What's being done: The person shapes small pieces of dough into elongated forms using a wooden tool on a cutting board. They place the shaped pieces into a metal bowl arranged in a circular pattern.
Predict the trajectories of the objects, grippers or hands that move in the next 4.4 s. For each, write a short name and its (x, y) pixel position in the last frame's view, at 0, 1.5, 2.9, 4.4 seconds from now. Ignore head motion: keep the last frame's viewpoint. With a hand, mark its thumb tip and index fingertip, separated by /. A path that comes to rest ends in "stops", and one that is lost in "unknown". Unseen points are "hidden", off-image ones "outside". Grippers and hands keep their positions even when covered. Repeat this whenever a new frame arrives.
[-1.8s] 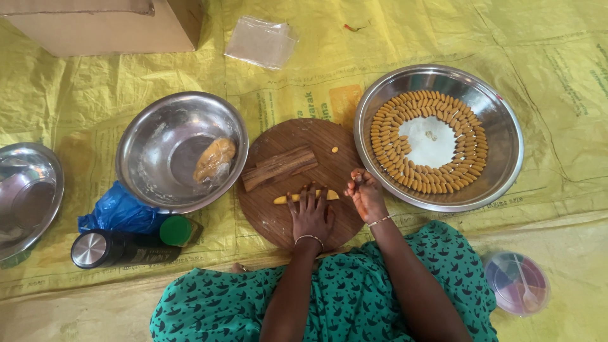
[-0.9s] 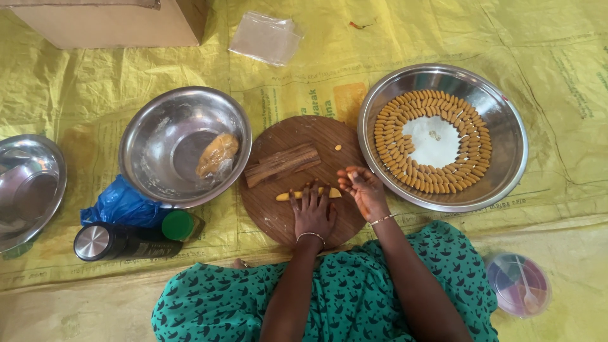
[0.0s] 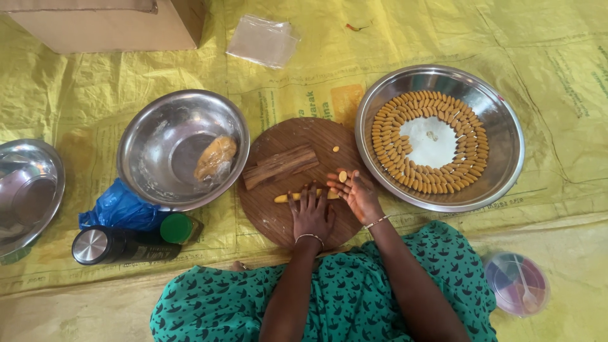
small yellow dough piece: (343, 177) hidden (347, 175) (355, 179)

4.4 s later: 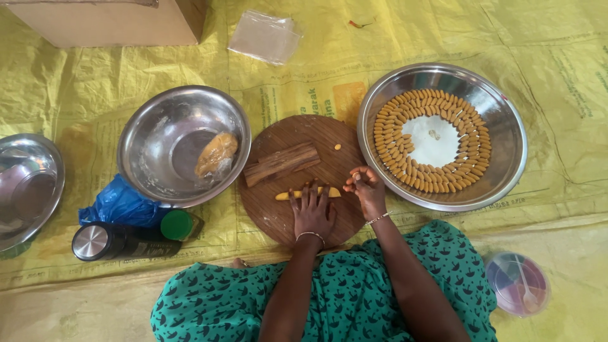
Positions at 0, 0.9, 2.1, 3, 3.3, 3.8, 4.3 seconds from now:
small yellow dough piece: (356, 177) (349, 174) (348, 179) (332, 176) hidden hidden hidden
left hand: (333, 206)/(325, 183) (333, 206)/(325, 184) (333, 206)/(325, 184) (337, 179)/(333, 174) (371, 185)/(361, 163) (367, 183)/(359, 155) (362, 182)/(352, 159)
right hand: (355, 172)/(351, 173) (353, 170)/(344, 170) (346, 177)/(342, 173) (345, 176)/(339, 177) (367, 162)/(341, 152) (372, 170)/(341, 171) (364, 167)/(331, 162)

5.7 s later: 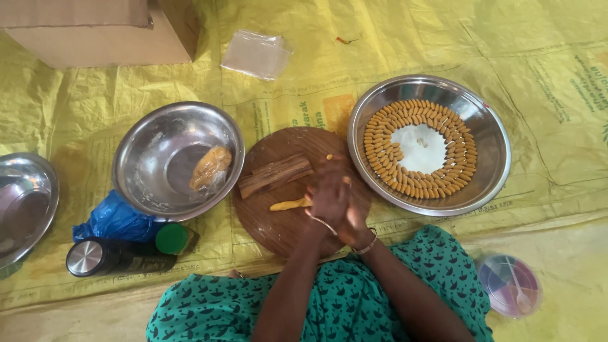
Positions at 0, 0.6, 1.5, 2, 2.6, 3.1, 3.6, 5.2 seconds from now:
left hand: (348, 195)/(341, 169) (367, 199)/(361, 170) (346, 181)/(328, 156) (329, 209)/(314, 188) (322, 211)/(325, 192) (328, 202)/(327, 193) (325, 203)/(328, 192) (354, 190)/(348, 171)
right hand: (361, 180)/(329, 171) (373, 177)/(340, 166) (342, 190)/(318, 190) (343, 183)/(339, 181) (329, 207)/(331, 196) (331, 202)/(329, 194) (332, 207)/(331, 195) (368, 175)/(327, 170)

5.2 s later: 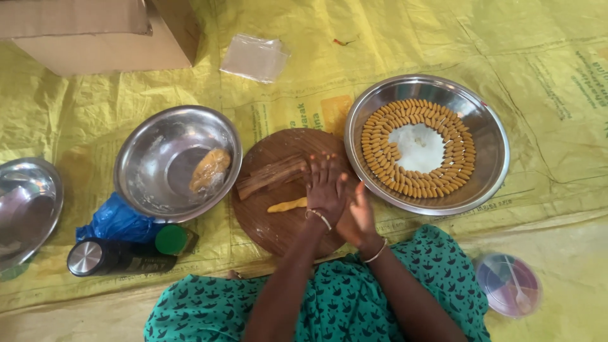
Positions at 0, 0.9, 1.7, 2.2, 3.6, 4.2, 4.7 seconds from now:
left hand: (353, 191)/(347, 171) (359, 190)/(349, 163) (373, 192)/(356, 160) (362, 184)/(344, 154) (322, 193)/(306, 179) (333, 210)/(313, 187) (336, 211)/(314, 187)
right hand: (367, 175)/(326, 171) (379, 184)/(351, 167) (367, 180)/(340, 165) (361, 178)/(334, 167) (350, 181)/(345, 178) (352, 187)/(352, 185) (359, 200)/(353, 183)

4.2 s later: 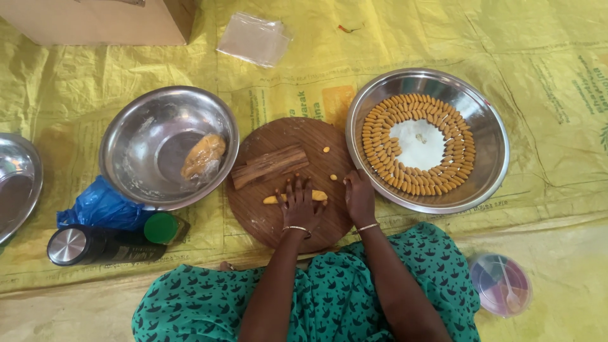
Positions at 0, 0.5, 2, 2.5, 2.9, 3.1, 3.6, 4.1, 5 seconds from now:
left hand: (327, 202)/(308, 178) (330, 204)/(309, 178) (317, 193)/(316, 174) (318, 193)/(315, 174) (315, 195)/(314, 174) (318, 192)/(314, 172) (335, 187)/(329, 175) (364, 197)/(347, 180) (366, 183)/(355, 152)
right hand: (348, 181)/(348, 179) (354, 194)/(349, 176) (325, 195)/(324, 185) (325, 202)/(323, 195) (322, 203)/(322, 196) (322, 190)/(325, 190) (339, 188)/(334, 188) (367, 163)/(339, 156) (374, 178)/(350, 161)

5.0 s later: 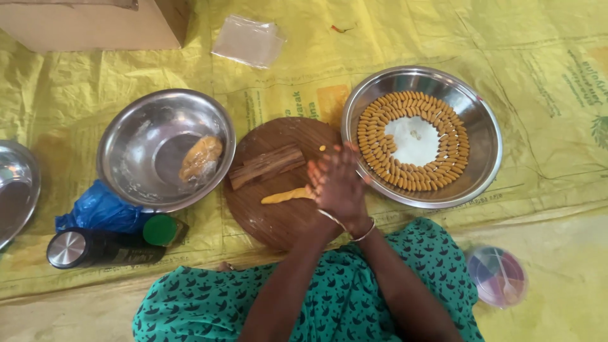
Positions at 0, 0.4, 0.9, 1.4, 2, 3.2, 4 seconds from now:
left hand: (363, 181)/(351, 150) (379, 189)/(369, 157) (359, 176)/(340, 149) (365, 192)/(356, 158) (366, 181)/(351, 153) (341, 170)/(325, 147) (278, 178)/(271, 159)
right hand: (370, 176)/(346, 159) (369, 172)/(328, 157) (361, 168)/(334, 155) (369, 166)/(338, 154) (366, 171)/(334, 161) (348, 175)/(315, 169) (339, 181)/(331, 181)

